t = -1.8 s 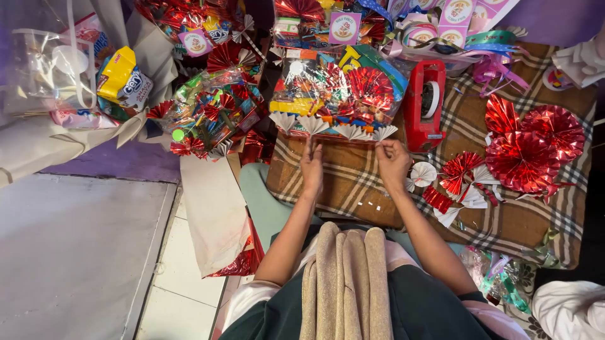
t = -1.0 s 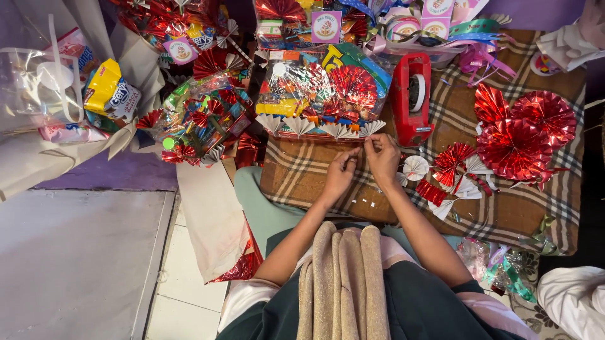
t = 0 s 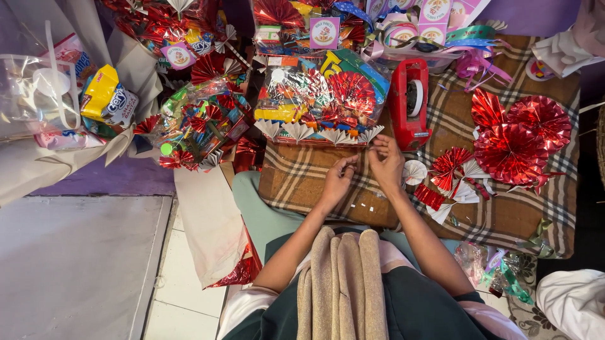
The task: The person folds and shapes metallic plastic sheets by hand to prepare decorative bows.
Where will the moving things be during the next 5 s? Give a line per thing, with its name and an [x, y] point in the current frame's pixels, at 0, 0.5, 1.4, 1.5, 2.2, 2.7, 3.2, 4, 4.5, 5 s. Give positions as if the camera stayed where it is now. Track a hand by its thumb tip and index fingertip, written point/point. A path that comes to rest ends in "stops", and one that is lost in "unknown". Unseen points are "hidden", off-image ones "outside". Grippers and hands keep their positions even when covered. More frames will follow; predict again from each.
left hand: [350, 169]/[357, 156] [393, 167]/[405, 159] [383, 174]/[394, 167] [383, 175]/[393, 168] [376, 162]/[375, 157] [365, 162]/[367, 157] [369, 155]/[366, 154] [363, 146]/[363, 147] stops
right hand: [372, 149]/[378, 138] [420, 127]/[422, 127] [421, 140]/[422, 147] [420, 139]/[422, 147] [377, 177]/[378, 173] [380, 165]/[386, 145] [378, 150]/[381, 137] [370, 142]/[376, 138] [370, 142]/[378, 136] [377, 140]/[379, 137]

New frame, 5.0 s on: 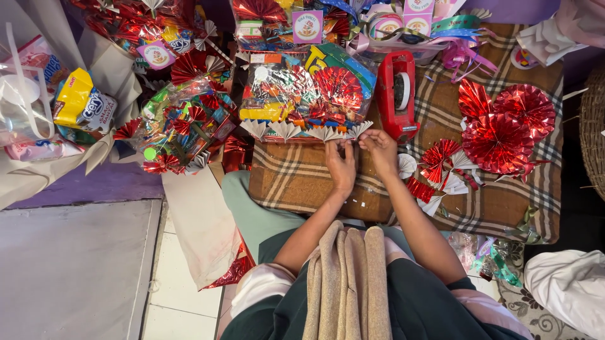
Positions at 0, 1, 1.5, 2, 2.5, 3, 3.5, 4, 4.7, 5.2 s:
left hand: [349, 141]/[348, 145] [355, 158]/[356, 136] [343, 170]/[346, 143] [338, 166]/[340, 140] [335, 163]/[337, 141] [332, 159]/[334, 138] [338, 152]/[340, 132] [337, 150]/[340, 133] [309, 142]/[301, 141] [308, 142]/[302, 141]
right hand: [364, 136]/[366, 132] [362, 156]/[359, 133] [359, 131]/[365, 130] [367, 127]/[371, 124] [365, 129]/[371, 125] [369, 125]/[374, 123] [342, 141]/[344, 134] stops

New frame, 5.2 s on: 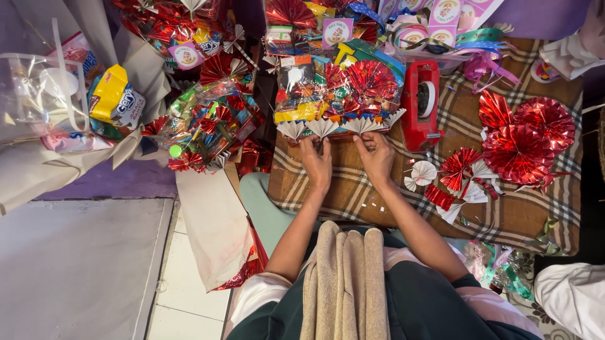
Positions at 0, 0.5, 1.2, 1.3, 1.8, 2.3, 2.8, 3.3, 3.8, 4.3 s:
small pleated red foil strip: [456, 166] [456, 166] [456, 166] [456, 166] [456, 166] [456, 166] [500, 155] [391, 170] [357, 163] [317, 159]
left hand: [326, 140]/[320, 139] [307, 153]/[304, 149] [300, 160]/[298, 154] [302, 163]/[299, 158] [338, 171]/[331, 159] [371, 176]/[378, 169] [366, 173]/[372, 167] [392, 171]/[398, 169] [356, 158]/[360, 158] [324, 153]/[325, 151]
right hand: [356, 138]/[362, 136] [380, 152]/[388, 131] [392, 145]/[393, 126] [391, 142]/[392, 123] [398, 162]/[399, 148] [490, 187]/[501, 180] [502, 164]/[509, 153] [406, 174]/[404, 162] [371, 178]/[372, 168] [358, 173]/[357, 165]

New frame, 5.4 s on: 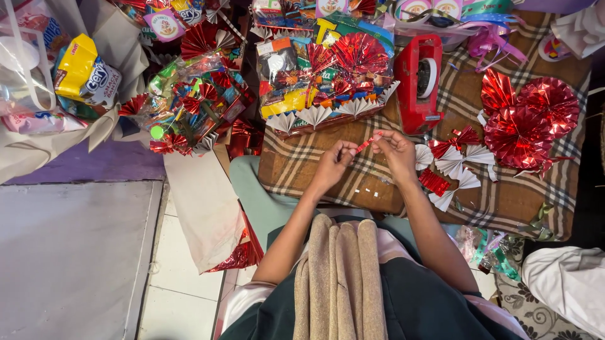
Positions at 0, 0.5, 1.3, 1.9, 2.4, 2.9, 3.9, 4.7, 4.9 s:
left hand: [355, 152]/[357, 147] [344, 164]/[350, 148] [353, 163]/[367, 148] [355, 162]/[368, 147] [355, 162]/[368, 145] [355, 162]/[367, 145] [360, 163]/[362, 148] [355, 160]/[359, 150] [358, 158]/[360, 151]
right hand: [375, 137]/[376, 132] [386, 149]/[388, 139] [376, 144]/[380, 137] [376, 144]/[377, 135] [375, 144]/[376, 137] [373, 144]/[375, 138] [368, 149]/[368, 145] [367, 153]/[368, 150] [365, 155]/[366, 152]

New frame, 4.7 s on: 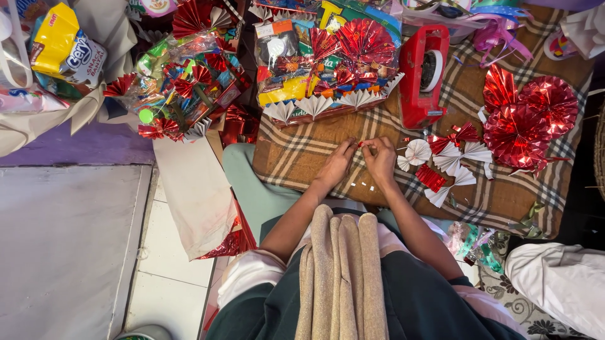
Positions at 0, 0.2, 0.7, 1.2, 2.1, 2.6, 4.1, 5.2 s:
small pleated red foil strip: [360, 144] [359, 145] [372, 129] [375, 130] [376, 130] [361, 134] [369, 133] [367, 134]
left hand: [352, 155]/[356, 145] [355, 152]/[357, 145] [367, 133]/[369, 129] [370, 134]/[375, 128] [373, 138]/[373, 129] [370, 135]/[369, 127] stops
right hand: [364, 147]/[365, 144] [362, 149]/[363, 146] [374, 131]/[375, 127] [378, 132]/[378, 128] [382, 132]/[384, 129] [373, 138]/[374, 133] stops

